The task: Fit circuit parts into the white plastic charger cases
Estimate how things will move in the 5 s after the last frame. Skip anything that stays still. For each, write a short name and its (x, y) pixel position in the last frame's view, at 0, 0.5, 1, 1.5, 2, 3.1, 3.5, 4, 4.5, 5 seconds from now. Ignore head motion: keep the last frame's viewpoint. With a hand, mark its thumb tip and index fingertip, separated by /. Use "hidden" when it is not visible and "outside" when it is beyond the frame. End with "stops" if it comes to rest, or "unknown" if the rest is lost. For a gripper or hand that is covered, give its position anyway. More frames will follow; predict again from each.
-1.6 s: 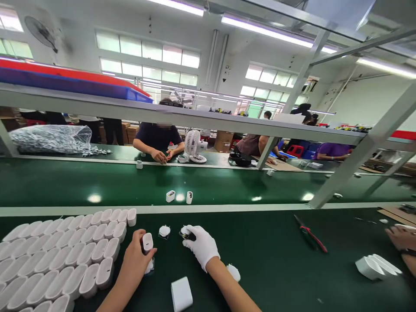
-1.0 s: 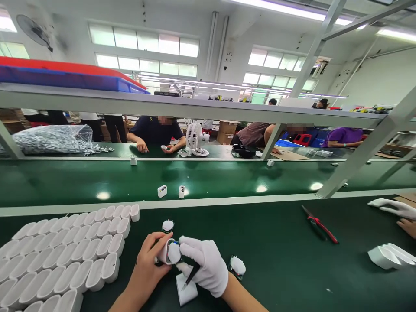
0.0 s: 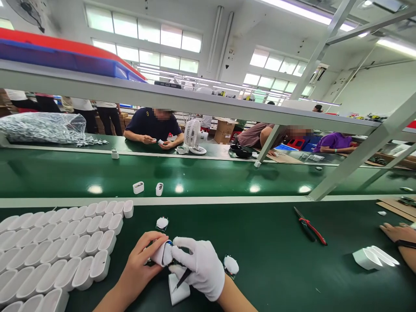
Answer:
white plastic charger case: (161, 253) (170, 261) (157, 251) (157, 261) (166, 263) (160, 269) (163, 270) (162, 261) (164, 270) (152, 257)
circuit board with white pad: (168, 253) (169, 262) (159, 248) (164, 252) (165, 255) (164, 255) (163, 258) (160, 252) (164, 258) hidden
black tweezers: (183, 278) (186, 253) (188, 227) (172, 246) hidden hidden hidden (177, 242) (179, 236) (181, 230)
left hand: (161, 254)/(168, 239) (171, 269)/(172, 244) (159, 251)/(159, 228) (165, 256)/(164, 226) (164, 261)/(157, 224) (164, 260)/(158, 226) (161, 262)/(159, 232) (161, 256)/(163, 241) (163, 261)/(164, 236) (152, 230)/(158, 233)
right hand: (170, 263)/(169, 252) (166, 274)/(161, 248) (189, 234)/(184, 217) (183, 242)/(173, 238) (188, 245)/(176, 244) (184, 247)/(171, 245) (182, 249)/(169, 245) (193, 243)/(180, 242) (187, 248)/(173, 245) (193, 234)/(180, 228)

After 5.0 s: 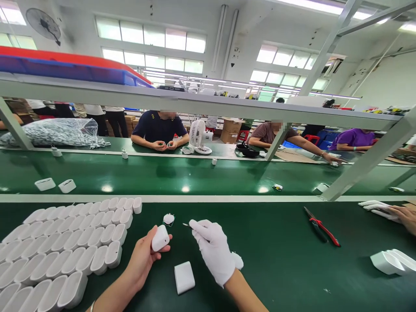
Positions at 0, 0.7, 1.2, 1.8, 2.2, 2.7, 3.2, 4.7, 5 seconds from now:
white plastic charger case: (160, 238) (159, 254) (181, 205) (183, 192) stops
white plastic charger case: (185, 276) (185, 276) (185, 276) (185, 276) (180, 281) (166, 278) (171, 272) (163, 238) (165, 237)
circuit board with white pad: (168, 218) (168, 218) (168, 218) (166, 219) (179, 223) (185, 229) (186, 231) (173, 241) (171, 240)
black tweezers: (187, 225) (191, 237) hidden hidden hidden hidden hidden hidden hidden
left hand: (160, 225)/(166, 228) (173, 233)/(163, 220) (150, 224)/(153, 218) (173, 248)/(176, 245) (178, 306)/(192, 260) (175, 255)/(177, 247) (177, 253)/(175, 266) (160, 242)/(166, 225) (159, 244)/(167, 226)
right hand: (198, 230)/(186, 223) (179, 248)/(180, 224) (185, 199)/(188, 201) (170, 224)/(165, 216) (181, 233)/(179, 213) (187, 237)/(184, 227) (188, 237)/(187, 228) (179, 242)/(176, 234) (177, 245)/(172, 238)

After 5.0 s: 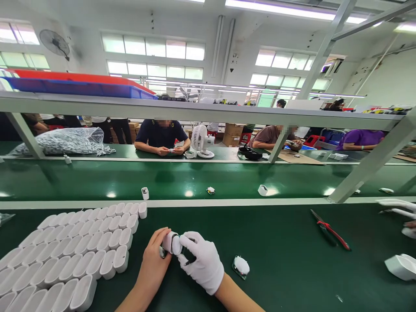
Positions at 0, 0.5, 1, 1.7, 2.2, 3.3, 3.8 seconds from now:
white plastic charger case: (170, 242) (177, 246) (182, 252) (171, 253) (172, 254) (175, 257) (199, 194)
circuit board with white pad: (176, 244) (179, 245) (182, 249) (171, 252) (172, 253) (173, 254) hidden
left hand: (164, 248)/(172, 230) (174, 249)/(178, 231) (178, 256)/(182, 232) (183, 251)/(181, 246) (185, 253)/(183, 249) (181, 255)/(176, 230) (152, 228)/(153, 214)
right hand: (182, 250)/(177, 242) (178, 244)/(178, 226) (175, 245)/(178, 251) (194, 243)/(181, 240) (188, 241)/(180, 244) (188, 246)/(186, 223) (202, 194)/(201, 188)

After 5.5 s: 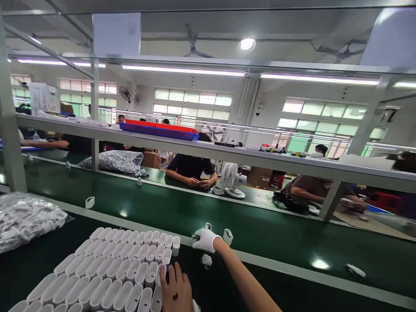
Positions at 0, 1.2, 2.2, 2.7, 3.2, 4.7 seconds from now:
white plastic charger case: (161, 275) outside (204, 286) (209, 299) (207, 295) (215, 301)
circuit board with white pad: (196, 236) outside outside outside outside outside
left hand: (182, 281)/(185, 275) (211, 304)/(204, 290) (198, 291)/(205, 262) (204, 302)/(211, 267) (198, 301)/(212, 270) (223, 305)/(218, 300)
right hand: (192, 244)/(192, 241) (206, 293)/(209, 272) (224, 307)/(220, 290) outside/(219, 298) (220, 307)/(213, 296) (238, 296)/(225, 269)

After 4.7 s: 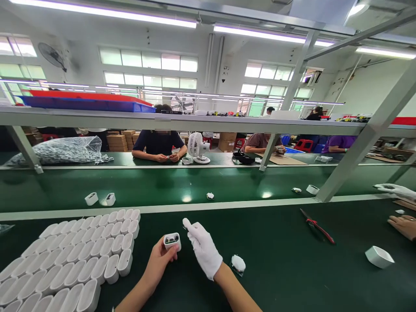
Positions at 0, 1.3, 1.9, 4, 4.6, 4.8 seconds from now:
white plastic charger case: (172, 242) (176, 247) (176, 248) (169, 198) stops
white plastic charger case: (135, 216) (135, 216) (135, 216) (135, 216) (151, 228) (158, 233)
circuit board with white pad: (172, 239) (178, 246) (177, 246) hidden hidden hidden
circuit board with white pad: (210, 196) (210, 196) (210, 196) (179, 227) (184, 232) (184, 232)
left hand: (179, 242)/(178, 240) (183, 249)/(182, 241) (183, 250)/(182, 240) (117, 200)/(120, 204) (144, 227)/(150, 228) (152, 232)/(160, 224)
right hand: (191, 232)/(181, 219) (185, 241)/(174, 233) (180, 232)/(175, 237) (177, 228)/(175, 222) (185, 237)/(185, 234) (186, 239)/(185, 233)

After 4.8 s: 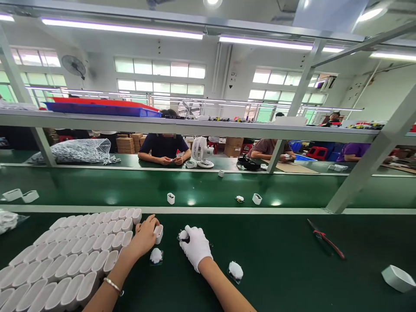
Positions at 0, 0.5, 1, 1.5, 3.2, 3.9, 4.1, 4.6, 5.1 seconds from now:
white plastic charger case: (158, 233) (160, 230) (166, 235) (169, 240) (176, 234) (177, 234) (177, 234) (179, 240) (179, 238)
circuit board with white pad: (183, 235) (173, 233) (167, 235) (171, 236) (175, 229) (177, 231) (176, 231) (179, 236) (178, 236)
left hand: (151, 232)/(160, 224) (164, 235)/(164, 224) (164, 234)/(170, 227) (172, 240)/(176, 231) (176, 231)/(177, 237) (179, 233)/(179, 238) (178, 232)/(179, 237) (180, 238)/(181, 241) (178, 232)/(180, 241)
right hand: (185, 242)/(184, 236) (179, 239)/(176, 235) (171, 244)/(169, 237) (171, 246)/(172, 222) (192, 222)/(188, 211) (190, 231)/(181, 224) (190, 231)/(182, 224) (189, 237)/(182, 236) (173, 248)/(173, 237)

